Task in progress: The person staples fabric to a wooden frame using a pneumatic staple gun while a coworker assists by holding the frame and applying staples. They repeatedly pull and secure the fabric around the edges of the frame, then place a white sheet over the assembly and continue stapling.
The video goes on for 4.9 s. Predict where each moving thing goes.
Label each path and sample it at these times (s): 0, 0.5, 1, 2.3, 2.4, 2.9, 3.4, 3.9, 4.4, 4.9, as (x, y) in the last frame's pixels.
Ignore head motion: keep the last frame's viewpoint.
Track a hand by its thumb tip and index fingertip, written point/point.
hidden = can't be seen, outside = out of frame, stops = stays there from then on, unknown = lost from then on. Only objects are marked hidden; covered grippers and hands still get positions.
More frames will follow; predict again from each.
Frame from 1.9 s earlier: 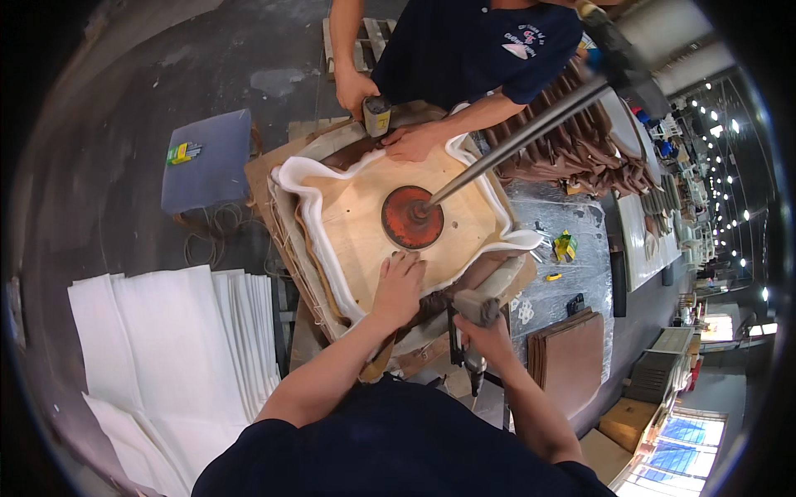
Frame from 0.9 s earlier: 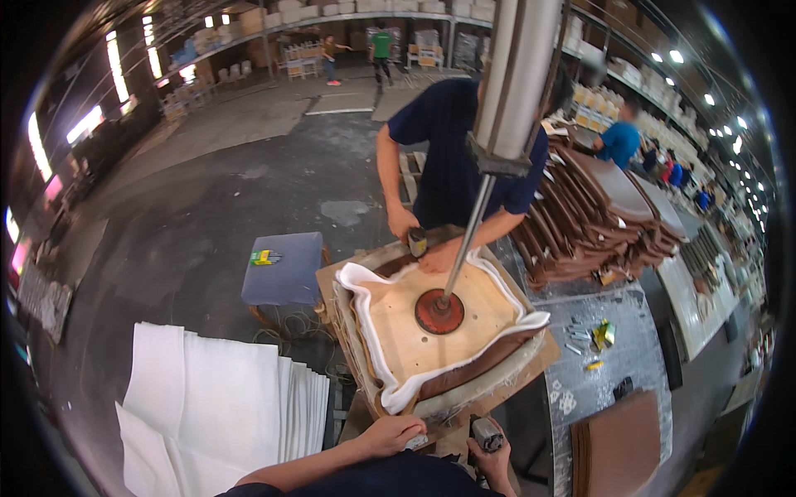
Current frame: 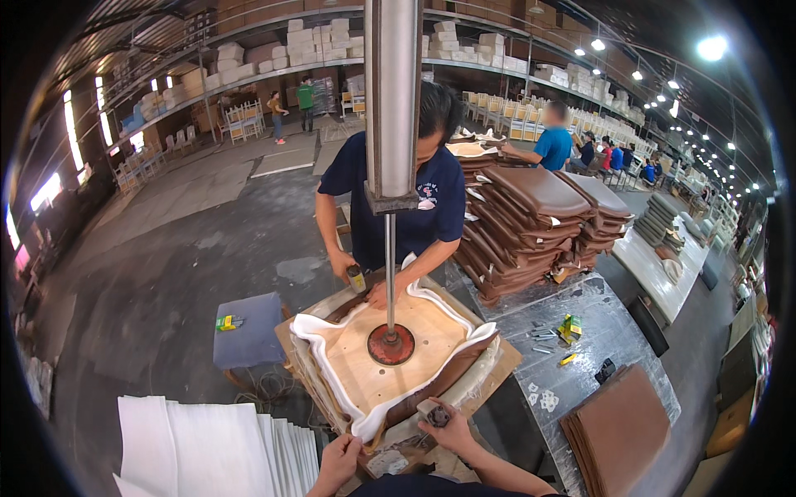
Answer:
left hand: (358, 438)/(361, 448) (343, 436)/(346, 445) (337, 431)/(341, 438) (340, 426)/(343, 434) (339, 426)/(342, 435) (339, 426)/(343, 434) (340, 426)/(344, 434) (337, 429)/(340, 433) (359, 432)/(356, 419) (369, 441)/(364, 422)

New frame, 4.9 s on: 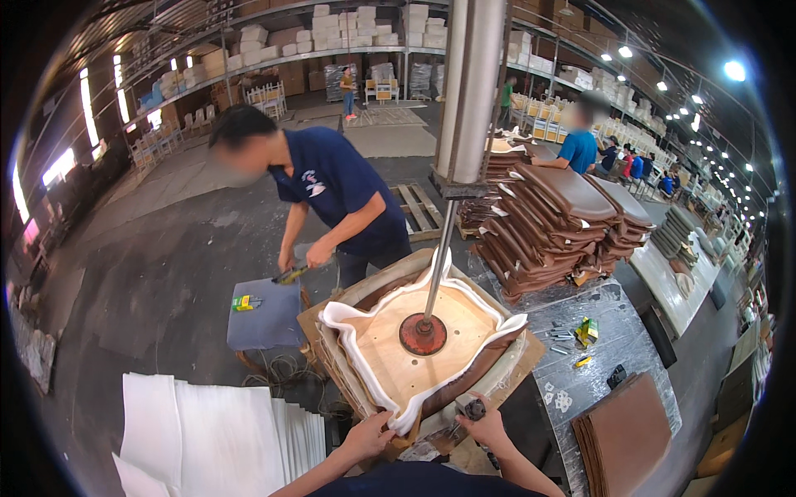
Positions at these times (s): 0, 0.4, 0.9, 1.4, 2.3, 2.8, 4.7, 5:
left hand: (395, 432)/(390, 413) (395, 432)/(394, 414) (337, 447)/(338, 440) (325, 485)/(326, 487) (399, 401)/(398, 387) (399, 404)/(398, 392) (394, 419)/(397, 409) (395, 420)/(397, 409)

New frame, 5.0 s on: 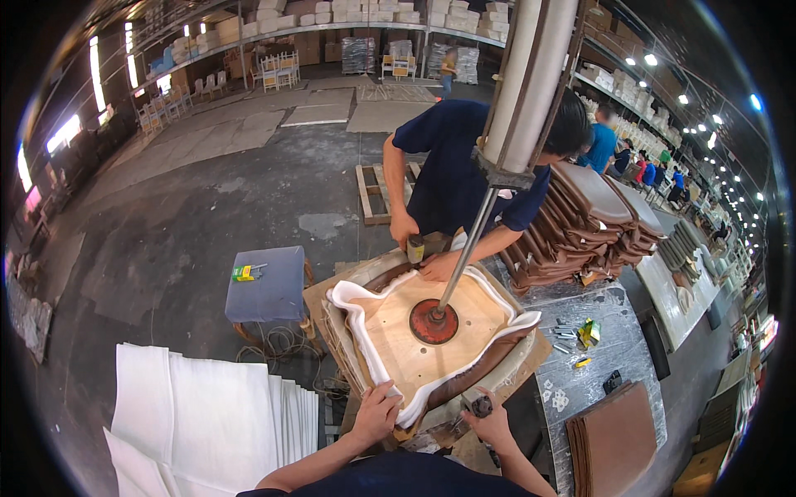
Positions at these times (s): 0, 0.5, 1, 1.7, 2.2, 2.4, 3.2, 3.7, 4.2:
grey pneumatic staple gun: (478, 404) (476, 400) (477, 401) (478, 402) (484, 397) (510, 384) (505, 416) (510, 399) (512, 394)
left hand: (401, 405)/(403, 395) (399, 402)/(402, 392) (400, 403)/(402, 392) (400, 403)/(403, 392) (382, 404)/(392, 387) (393, 409)/(404, 391) (424, 399)/(419, 391) (473, 390)/(473, 379) (477, 395)/(471, 388)
right hand: (461, 413)/(477, 388) (461, 409)/(475, 384) (459, 410)/(476, 384) (460, 410)/(476, 384) (471, 403)/(488, 377) (492, 393)/(509, 370) (490, 420)/(504, 400) (495, 404)/(507, 382) (498, 402)/(510, 380)

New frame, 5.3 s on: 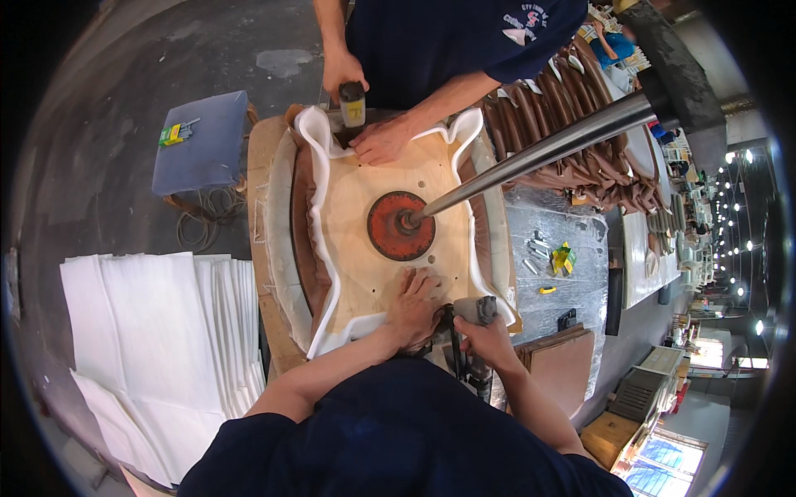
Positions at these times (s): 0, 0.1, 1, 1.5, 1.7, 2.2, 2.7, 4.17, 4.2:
grey pneumatic staple gun: (471, 318) (472, 319) (460, 336) (455, 335) (455, 335) (426, 342) (419, 335) (466, 320) (465, 320)
left hand: (441, 313)/(436, 305) (441, 313)/(435, 306) (404, 334)/(394, 325) (379, 331)/(372, 324) (382, 329)/(374, 324) (389, 324)/(382, 319) (392, 322)/(385, 320) (433, 315)/(430, 305) (432, 316)/(429, 307)
right hand: (455, 320)/(459, 323) (455, 322)/(458, 323) (441, 340)/(452, 320) (437, 339)/(453, 316) (436, 340)/(454, 316) (405, 343)/(409, 338) (398, 333)/(402, 338) (448, 318)/(456, 324) (449, 318)/(456, 324)

